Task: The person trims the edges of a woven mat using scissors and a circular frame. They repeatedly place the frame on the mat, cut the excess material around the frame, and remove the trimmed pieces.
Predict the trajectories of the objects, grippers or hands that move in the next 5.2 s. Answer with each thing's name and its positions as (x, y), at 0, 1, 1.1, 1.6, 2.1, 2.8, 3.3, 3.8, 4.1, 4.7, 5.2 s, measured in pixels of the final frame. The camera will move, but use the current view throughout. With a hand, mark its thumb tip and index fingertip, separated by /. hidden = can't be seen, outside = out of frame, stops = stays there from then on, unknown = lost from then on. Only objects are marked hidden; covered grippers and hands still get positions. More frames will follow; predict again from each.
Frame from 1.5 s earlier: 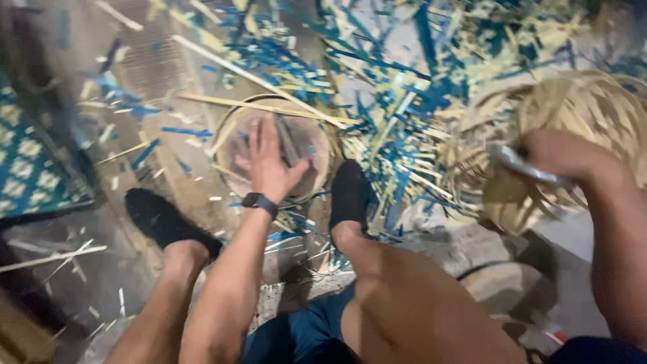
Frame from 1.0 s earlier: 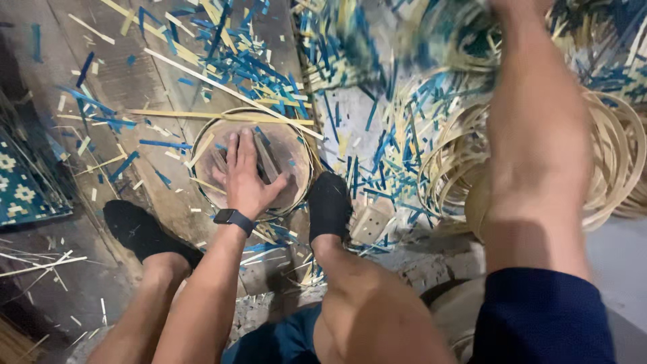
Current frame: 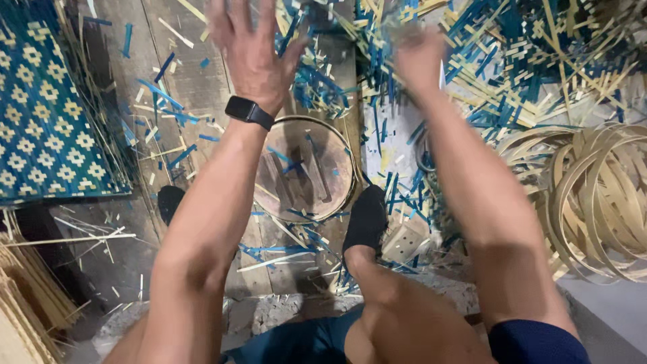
round wooden mold: (301, 169) (301, 169) (301, 169) (308, 169) (304, 145) (323, 153) (397, 169) (334, 156) (291, 135) stops
round woven tray with bamboo rim: (301, 169) (301, 169) (301, 169) (308, 170) (303, 146) (298, 156) (277, 158) hidden hidden hidden hidden
square blue patterned woven mat: (40, 116) (40, 116) (40, 116) (40, 116) (40, 116) (40, 116) (40, 116) (40, 116) (40, 116) (24, 127) outside
long yellow bamboo strip: hidden hidden (375, 77) (428, 76) stops
left hand: (292, 55)/(278, 25) (254, 139)/(250, 141) (252, 161)/(249, 162) (268, 188)/(265, 190) (287, 195)/(292, 199) (289, 214)/(266, 188) (245, 181)/(237, 171) (282, 139)/(288, 139) (202, 122)/(186, 131) (113, 189)/(96, 181) outside/(3, 188)
right hand: (407, 48)/(401, 44) (491, 78)/(484, 89) (545, 69)/(516, 86) (358, 180)/(363, 176) (356, 166)/(361, 167) (311, 167)/(318, 140) (416, 148)/(387, 125) (371, 150)/(347, 141) (351, 158)/(343, 160) (370, 162)/(364, 165) (375, 156)/(365, 164)

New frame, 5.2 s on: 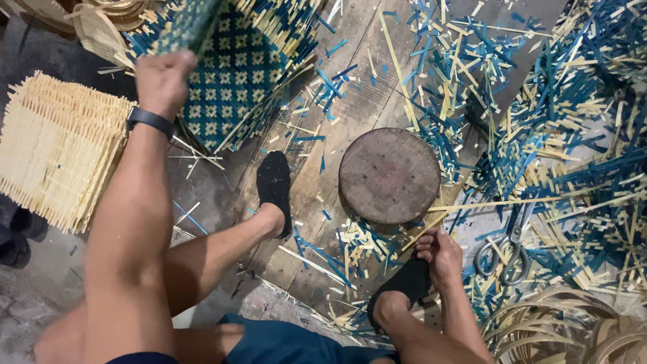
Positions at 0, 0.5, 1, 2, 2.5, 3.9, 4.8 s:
square blue patterned woven mat: (182, 22) (324, 52) (411, 162) (406, 156) stops
left hand: (190, 62)/(190, 71) (269, 119)/(280, 96) (342, 150)/(324, 127) (310, 125)/(298, 110) (382, 148)/(382, 127) (330, 151)/(327, 140) (359, 159)/(357, 147)
right hand: (441, 230)/(427, 232) (489, 225)/(464, 220) (445, 192)/(452, 186) outside outside outside outside

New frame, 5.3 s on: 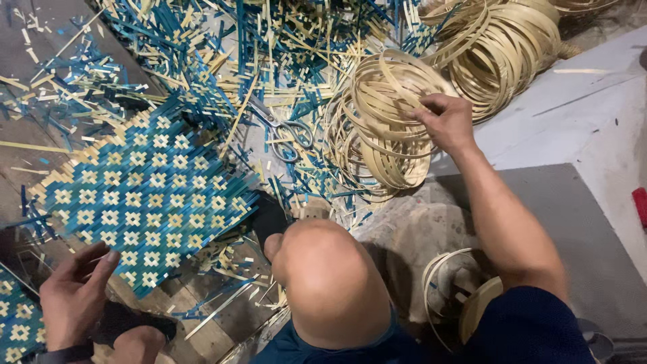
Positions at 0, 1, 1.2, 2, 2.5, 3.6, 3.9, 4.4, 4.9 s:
thin bamboo hoop: (399, 98) (166, 287) (176, 276) (114, 223) (48, 193) (124, 191) (123, 192) (132, 190) (119, 200)
left hand: (113, 254)/(104, 247) outside/(61, 259) outside/(73, 252) outside outside (76, 236)/(68, 237) (78, 235)/(72, 237) (93, 237)/(83, 239) (66, 181)/(42, 171)
right hand: (410, 111)/(418, 101) (70, 257)/(64, 254) (69, 249)/(57, 251) (96, 130)/(93, 134) (131, 133)/(116, 113) (167, 151)/(162, 142) (168, 151)/(162, 142) (171, 148)/(166, 142) (157, 264)/(113, 234)

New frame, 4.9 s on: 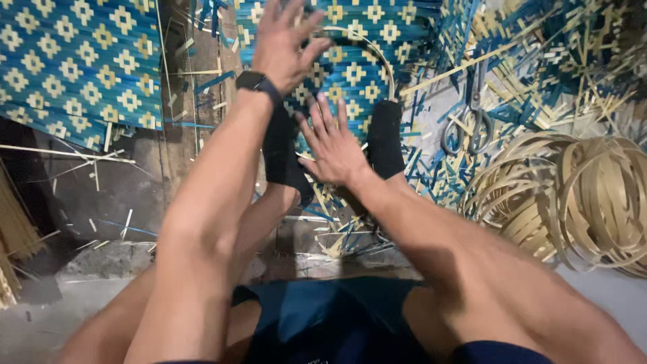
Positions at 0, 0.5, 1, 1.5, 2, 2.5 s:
square blue patterned woven mat: (329, 81) (329, 81) (330, 99) stops
thin bamboo hoop: (332, 91) (329, 89) (330, 104) (330, 108) (330, 109) (330, 101)
left hand: (316, 40)/(311, 16) (320, 28)/(321, 22) (321, 33)/(306, 55) (326, 35)/(311, 55) (325, 35)/(314, 49) (287, 62)/(283, 60)
right hand: (302, 162)/(303, 112) (325, 88)/(323, 59) (355, 46)/(367, 33) (363, 49)/(367, 62) (362, 47)/(365, 61) (289, 43)/(312, 49)

